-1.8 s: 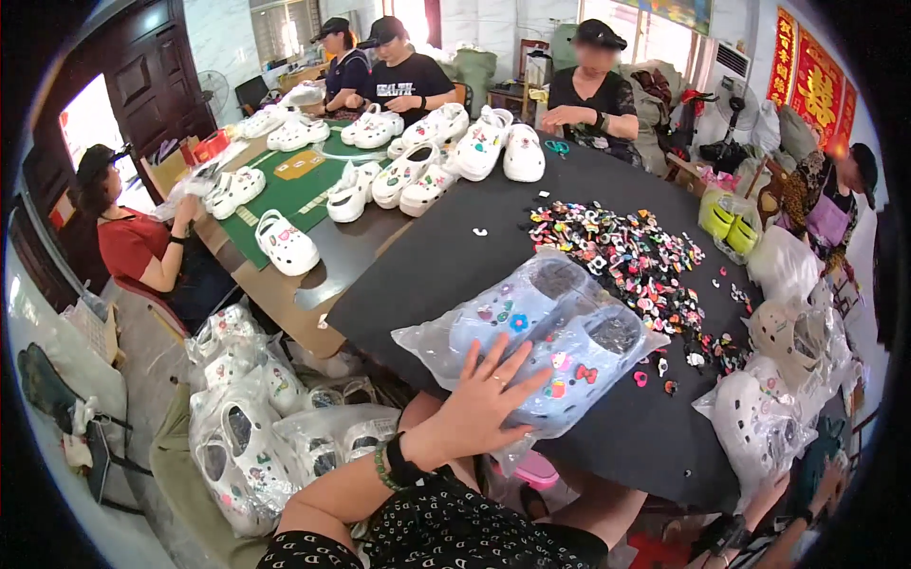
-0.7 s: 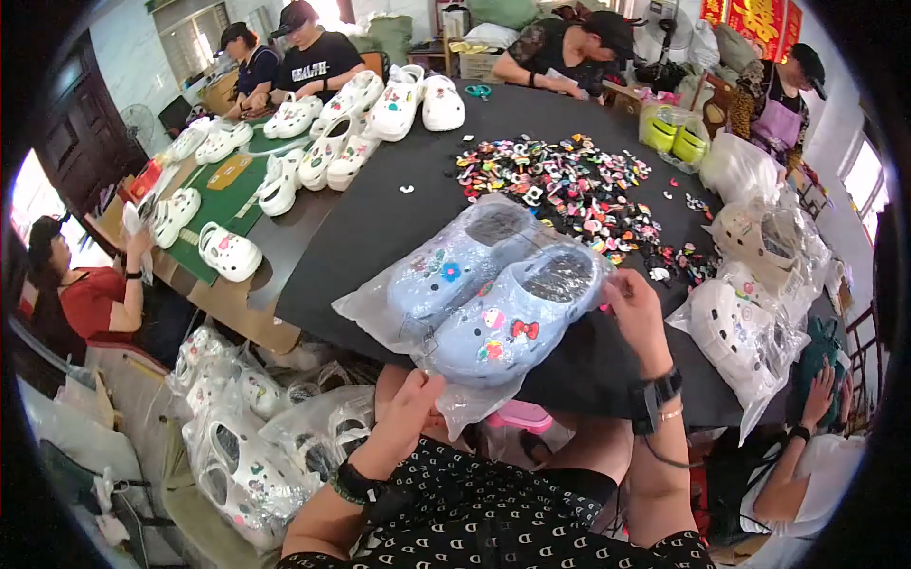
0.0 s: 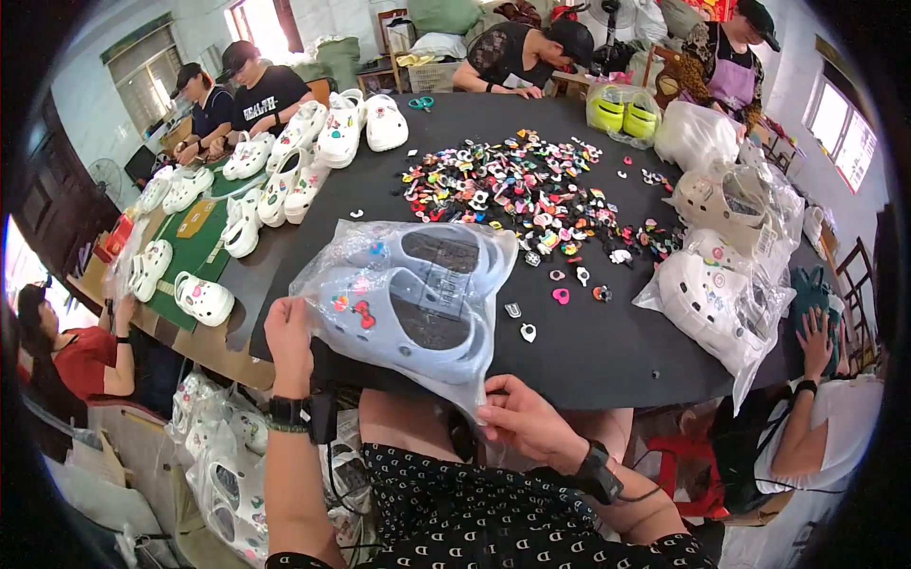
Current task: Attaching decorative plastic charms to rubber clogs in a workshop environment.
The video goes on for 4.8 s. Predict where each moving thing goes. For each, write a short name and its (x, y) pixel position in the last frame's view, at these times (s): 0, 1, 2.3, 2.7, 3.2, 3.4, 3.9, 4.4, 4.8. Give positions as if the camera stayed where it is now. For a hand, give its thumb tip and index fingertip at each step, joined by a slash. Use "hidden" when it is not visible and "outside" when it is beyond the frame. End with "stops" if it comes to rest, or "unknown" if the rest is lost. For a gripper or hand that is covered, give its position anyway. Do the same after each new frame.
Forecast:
light blue clog with red bow charm: (401, 321) (406, 325) (406, 326) (393, 324) (378, 319) (350, 316) (366, 309) (453, 377) (474, 402)
light blue clog with flower charms: (427, 256) (432, 258) (439, 259) (428, 260) (417, 259) (392, 254) (397, 250) (427, 273) (454, 291)
clear plastic shoe bag: (406, 302) (410, 304) (422, 305) (411, 305) (401, 297) (376, 293) (377, 302) (402, 328) (337, 360)
left hand: (301, 299)/(305, 305) (489, 420)/(494, 437) (480, 445)/(486, 460) (468, 393)/(445, 370) (454, 323)/(450, 320) (437, 300)/(431, 299) (455, 315)/(442, 299) (293, 303)/(313, 290) (209, 332)/(219, 331)
right hand: (481, 406)/(483, 396) (489, 410)/(485, 419) (535, 236)/(540, 255) (514, 305)/(518, 324) (499, 328)/(490, 316) (485, 324)/(468, 295) (455, 297)/(451, 278) (511, 331)/(505, 302) (557, 363)/(552, 338)

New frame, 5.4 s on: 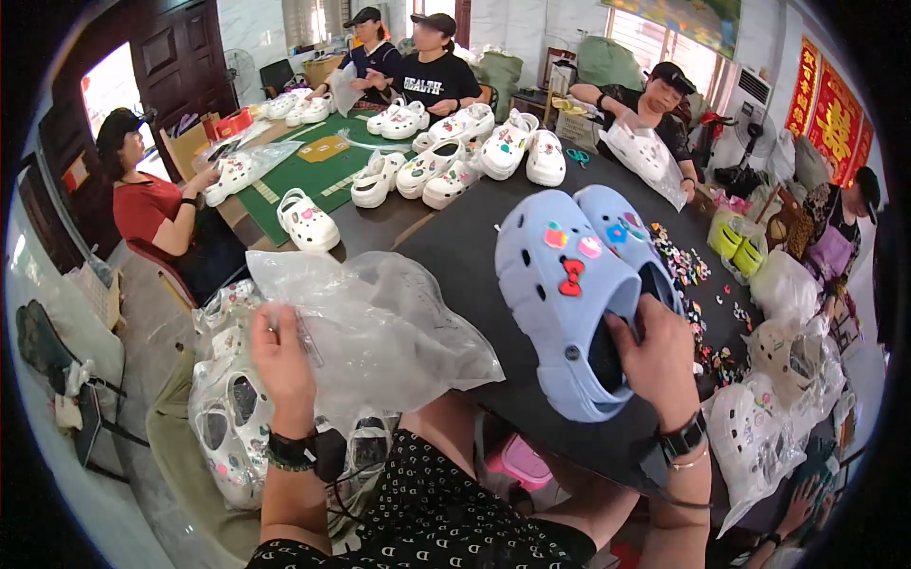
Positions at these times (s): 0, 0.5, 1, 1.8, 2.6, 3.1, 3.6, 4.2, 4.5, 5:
light blue clog with red bow charm: (567, 299) (534, 335) (527, 331) (527, 331) (527, 331) (527, 331) (521, 321) (517, 320) (519, 322) (521, 326)
light blue clog with flower charms: (626, 249) (593, 295) stops
clear plastic shoe bag: (373, 330) (358, 339) (459, 480) (498, 372) (509, 413) (607, 325) (561, 339) (547, 322) (540, 313) (543, 333)
left hand: (284, 311)/(281, 301) (266, 346)/(254, 322) (414, 494)/(427, 486) (486, 390)/(511, 389) (495, 432)/(512, 399) (528, 404)/(532, 365) (533, 421)/(545, 391) (539, 425)/(553, 397) stops
right hand: (614, 323)/(638, 325) (568, 344)/(593, 326) (447, 485)/(425, 438) (488, 438)/(483, 404) (519, 460)/(525, 391) (626, 343)/(639, 318) (565, 377)/(548, 351) (544, 312)/(540, 296) (561, 332)/(548, 294) (558, 336)/(551, 317)

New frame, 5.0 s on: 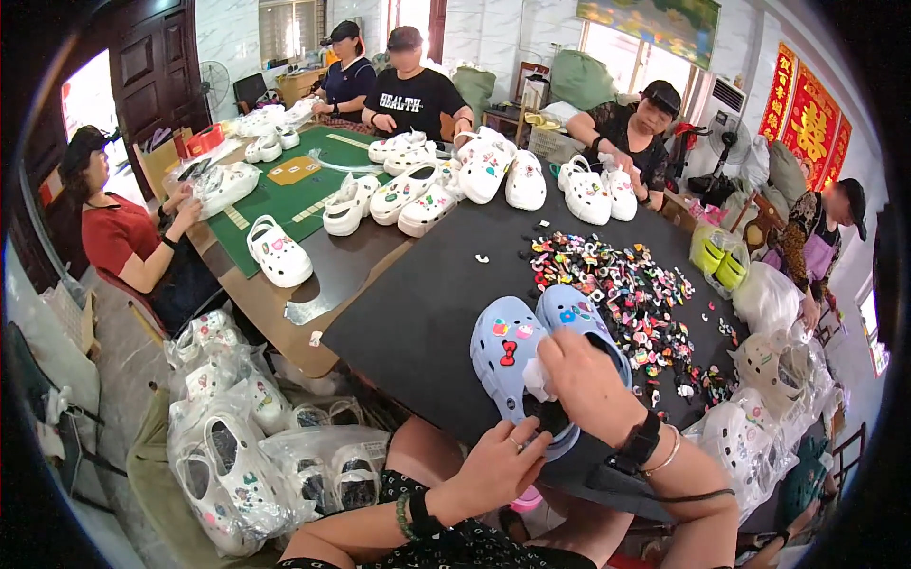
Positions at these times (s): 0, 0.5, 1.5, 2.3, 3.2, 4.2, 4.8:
light blue clog with red bow charm: (515, 367) (519, 364) (504, 370) (492, 342) stops
light blue clog with flower charms: (584, 327) (584, 327) (573, 376) (504, 401) (500, 402) (508, 403) (512, 379)
clear plastic shoe bag: (539, 376) (539, 384) (510, 353) (473, 323) stops
small purple and cream charm: hidden hidden hidden (543, 396) (535, 405) (597, 364) hidden
left hand: (540, 461)/(549, 436) (539, 464)/(548, 435) (472, 393)/(479, 340) (451, 339)/(454, 321) (514, 412)/(519, 388) (526, 409)/(526, 387) (519, 370)/(500, 358)
right hand: (555, 377)/(547, 358) (539, 365)/(538, 329) (577, 421)/(601, 373) (489, 494)/(493, 453) (552, 447)/(580, 398) (598, 372)/(599, 364) (587, 413)/(592, 394)

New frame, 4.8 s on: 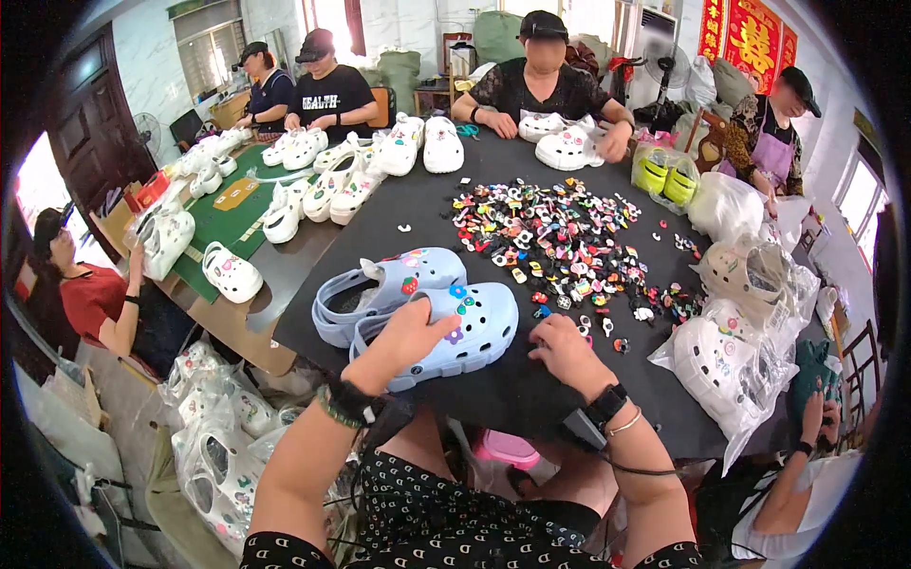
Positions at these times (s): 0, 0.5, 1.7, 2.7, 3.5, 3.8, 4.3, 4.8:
light blue clog with red bow charm: (390, 292) (391, 282) (415, 272) (419, 272) (423, 269) (397, 263) (247, 182) (233, 241)
light blue clog with flower charms: (444, 336) (437, 333) (441, 333) (441, 333) (446, 329) (424, 319) (277, 211) (265, 236)
clear plastic shoe bag: (370, 277) hidden hidden hidden (413, 264) (397, 265) (291, 244) (226, 232)
left hand: (448, 326)/(430, 318) (405, 273)/(368, 265) (449, 299)/(435, 274) (456, 290)/(420, 253) (403, 318)/(391, 299) (386, 312)/(376, 299) (244, 208)/(235, 202) (220, 322)/(192, 328)
right hand: (537, 355)/(537, 335) (483, 357)/(488, 309) (469, 266)/(455, 241) (560, 284)/(558, 269) (568, 375)/(571, 356) (569, 376)/(571, 358) stops

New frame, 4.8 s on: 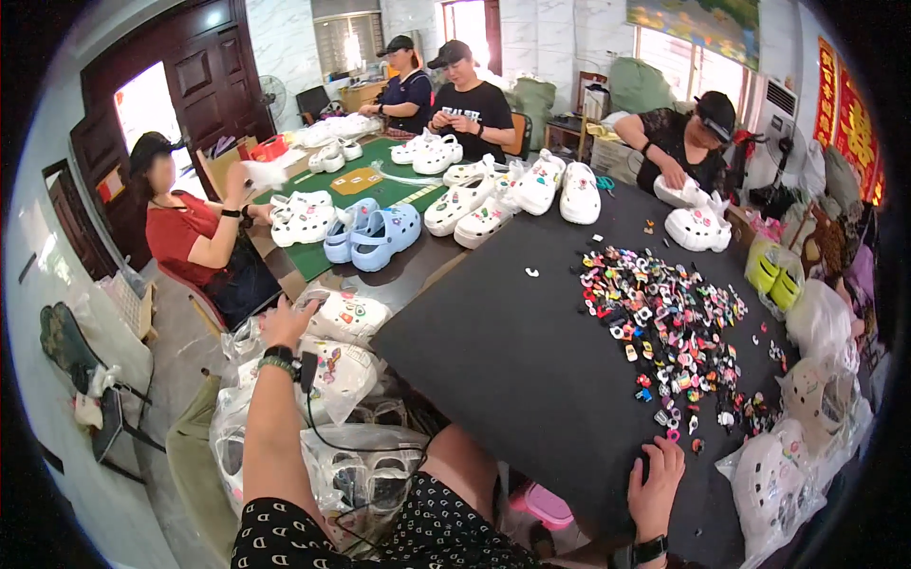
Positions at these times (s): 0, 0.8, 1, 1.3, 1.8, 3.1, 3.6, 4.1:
pair of white clogs with colorful charms: (342, 344) (310, 321) (329, 274) (489, 351) (497, 370) (524, 367) stops
clear plastic shoe bag: (339, 344) (308, 327) (330, 270) (489, 355) (497, 385) (527, 386) stops
left hand: (315, 305)/(282, 299) (236, 279)/(235, 286) (226, 264)/(229, 275) (411, 353)/(408, 360) (514, 435)/(525, 435) (507, 520)/(506, 535) (489, 511)/(484, 531) (483, 512)/(468, 534)
right hand: (643, 466)/(651, 451) (636, 464)/(645, 449) (635, 463)/(644, 449) (639, 462)/(647, 449) (637, 463)/(644, 452) (623, 433)/(600, 451) (497, 511)/(488, 522) (658, 379)/(647, 402)

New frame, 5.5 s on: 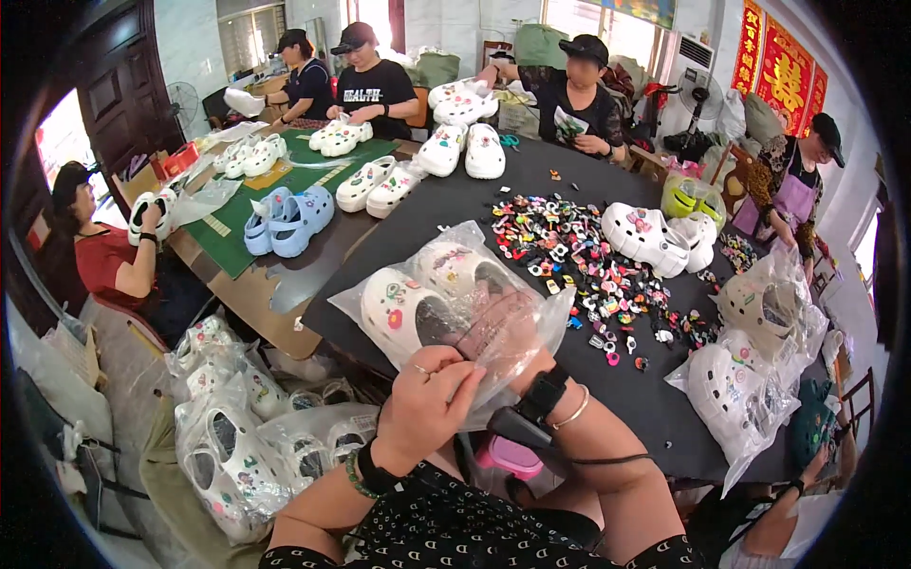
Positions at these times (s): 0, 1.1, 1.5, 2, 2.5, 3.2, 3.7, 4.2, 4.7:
pair of white clogs with colorful charms: (441, 299) (498, 393) (509, 410) (521, 406) (534, 351) (559, 381) (512, 342) (498, 338) (498, 338)
clear plastic shoe bag: (455, 313) (459, 393) (477, 408) (465, 409) (498, 365) (267, 250) (310, 337) (455, 452) (483, 469)
left hand: (475, 375)/(470, 369) (317, 307)/(324, 321) (309, 305)/(318, 299) (361, 342)/(338, 363) (406, 397)/(410, 357) (188, 314)/(197, 311) (187, 346)/(191, 338) (345, 438)/(341, 430) (479, 443)/(494, 429)
right hand: (479, 327)/(480, 301) (565, 426)/(556, 404) (565, 464)/(543, 452) (582, 458)/(564, 439) (587, 411)/(587, 388) (597, 414)/(606, 397) (524, 366)/(548, 344) (548, 481)/(578, 410) (503, 491)/(481, 424)

